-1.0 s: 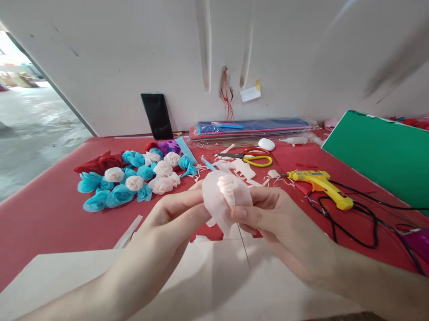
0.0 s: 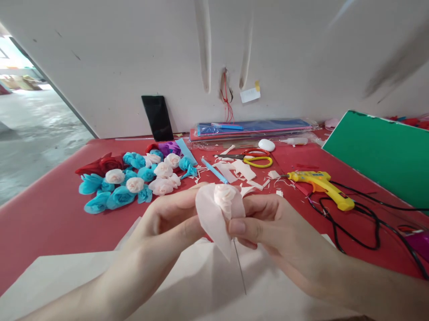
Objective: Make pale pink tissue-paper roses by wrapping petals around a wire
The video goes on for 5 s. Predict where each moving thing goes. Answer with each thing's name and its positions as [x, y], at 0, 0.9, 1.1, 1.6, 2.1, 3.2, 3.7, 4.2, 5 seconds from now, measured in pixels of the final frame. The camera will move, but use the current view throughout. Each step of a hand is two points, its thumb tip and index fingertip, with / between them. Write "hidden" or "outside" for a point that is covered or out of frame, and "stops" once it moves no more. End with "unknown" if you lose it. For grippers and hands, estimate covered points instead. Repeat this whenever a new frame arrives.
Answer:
pale pink tissue-paper rose on a wire stem: [223, 203] [221, 210] [219, 211] [215, 207] [223, 217] [233, 203] [239, 196] [235, 196] [230, 210]
left hand: [224, 214]/[236, 219] [228, 230]/[236, 225] [223, 219]/[234, 206] [223, 220]/[236, 222] [235, 224]/[245, 244] [238, 225]/[266, 217] [225, 213]/[225, 228] [219, 208]/[224, 231] [233, 218]/[238, 249]
right hand: [218, 236]/[228, 230] [214, 246]/[225, 238] [212, 253]/[225, 239] [235, 222]/[229, 239] [222, 289]/[237, 246] [221, 231]/[228, 231] [223, 232]/[236, 224] [222, 225]/[234, 225] [219, 239]/[217, 237]

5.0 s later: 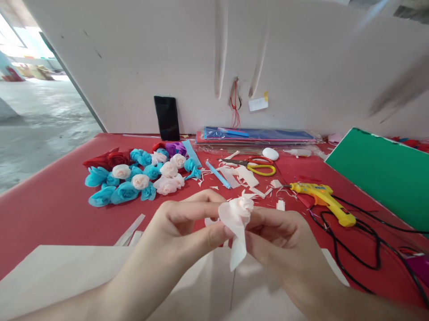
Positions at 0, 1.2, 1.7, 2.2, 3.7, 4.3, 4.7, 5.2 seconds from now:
pale pink tissue-paper rose on a wire stem: [238, 215] [238, 219] [233, 221] [231, 213] [233, 217] [227, 210] [232, 216] [234, 213]
left hand: [241, 224]/[246, 254] [234, 224]/[242, 250] [232, 227]/[248, 238] [227, 214]/[233, 224] [235, 227]/[254, 224] [235, 225]/[246, 216] [239, 224]/[247, 229] [237, 219]/[244, 242]
right hand: [226, 243]/[223, 241] [230, 242]/[236, 256] [225, 247]/[231, 257] [222, 241]/[220, 236] [228, 242]/[227, 244] [229, 236]/[238, 238] [227, 236]/[230, 231] [230, 232]/[227, 249]

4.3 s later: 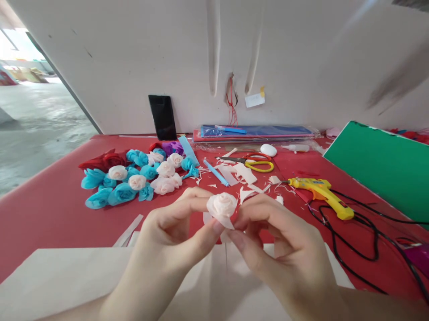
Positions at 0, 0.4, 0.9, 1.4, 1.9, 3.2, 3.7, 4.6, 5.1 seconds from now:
pale pink tissue-paper rose on a wire stem: [223, 208] [227, 214] [228, 210] [233, 223] [235, 257] [244, 213] [244, 212] [247, 211] [249, 216]
left hand: [230, 222]/[241, 213] [234, 221]/[242, 225] [231, 216]/[239, 239] [234, 230]/[251, 234] [233, 231]/[241, 241] [232, 213]/[237, 227] [241, 217]/[240, 235] [239, 219]/[234, 235] [237, 220]/[233, 233]
right hand: [224, 233]/[233, 235] [223, 233]/[225, 229] [224, 229]/[220, 246] [223, 245]/[221, 251] [238, 226]/[231, 245] [239, 227]/[238, 242] [237, 230]/[245, 239] [235, 224]/[234, 233] [235, 222]/[232, 227]

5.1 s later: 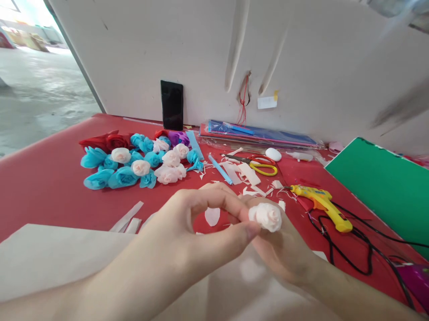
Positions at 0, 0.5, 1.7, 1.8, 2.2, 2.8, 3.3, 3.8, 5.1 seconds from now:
pale pink tissue-paper rose on a wire stem: [267, 217] [298, 274] [269, 267] [267, 255] [266, 252] [276, 249] [278, 230] [284, 225] [262, 215]
left hand: [255, 220]/[247, 233] [257, 254]/[296, 278] [273, 244]/[254, 259] [285, 269]/[268, 265] [280, 262]/[279, 267] [264, 242]/[254, 241] [232, 216]/[251, 212] [242, 214]/[260, 217] [250, 227]/[259, 225]
right hand: [252, 221]/[247, 226] [284, 240]/[270, 252] [263, 244]/[245, 249] [268, 239]/[248, 245] [259, 237]/[253, 247] [271, 231]/[261, 242] [257, 218]/[257, 224] [262, 221]/[263, 223] [250, 242]/[261, 229]

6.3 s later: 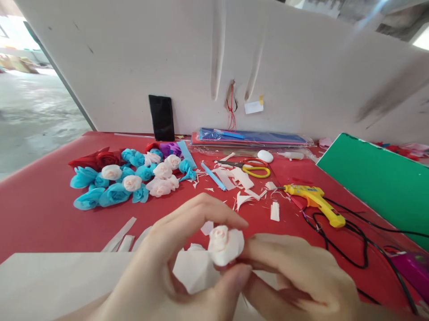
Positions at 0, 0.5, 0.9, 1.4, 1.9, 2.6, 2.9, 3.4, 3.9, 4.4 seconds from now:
pale pink tissue-paper rose on a wire stem: [225, 245] [238, 222] [238, 220] [245, 209] [244, 216] [243, 222] [239, 211] [238, 211] [238, 213] [234, 217]
left hand: [234, 248]/[246, 240] [235, 232]/[237, 243] [239, 233]/[237, 239] [231, 209]/[236, 224] [235, 219]/[236, 241] [228, 232]/[233, 245] [232, 220]/[238, 242] [227, 213]/[239, 244] [226, 205]/[237, 226] [226, 216]/[231, 231]

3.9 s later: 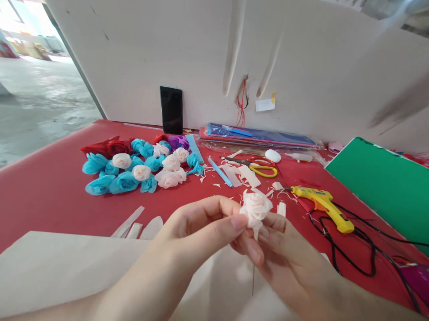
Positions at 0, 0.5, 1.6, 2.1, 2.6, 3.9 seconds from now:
pale pink tissue-paper rose on a wire stem: [255, 209] [251, 213] [255, 215] [256, 217] [255, 224] [248, 226]
left hand: [244, 200]/[253, 222] [242, 211]/[249, 226] [254, 218]/[256, 223] [249, 220]/[252, 227] [253, 228]/[252, 228] [253, 232]/[254, 245]
right hand: [254, 221]/[263, 254] [253, 222]/[256, 260] [241, 232]/[240, 227] [239, 238]/[241, 233] [239, 253]/[242, 245] [245, 247]/[237, 256]

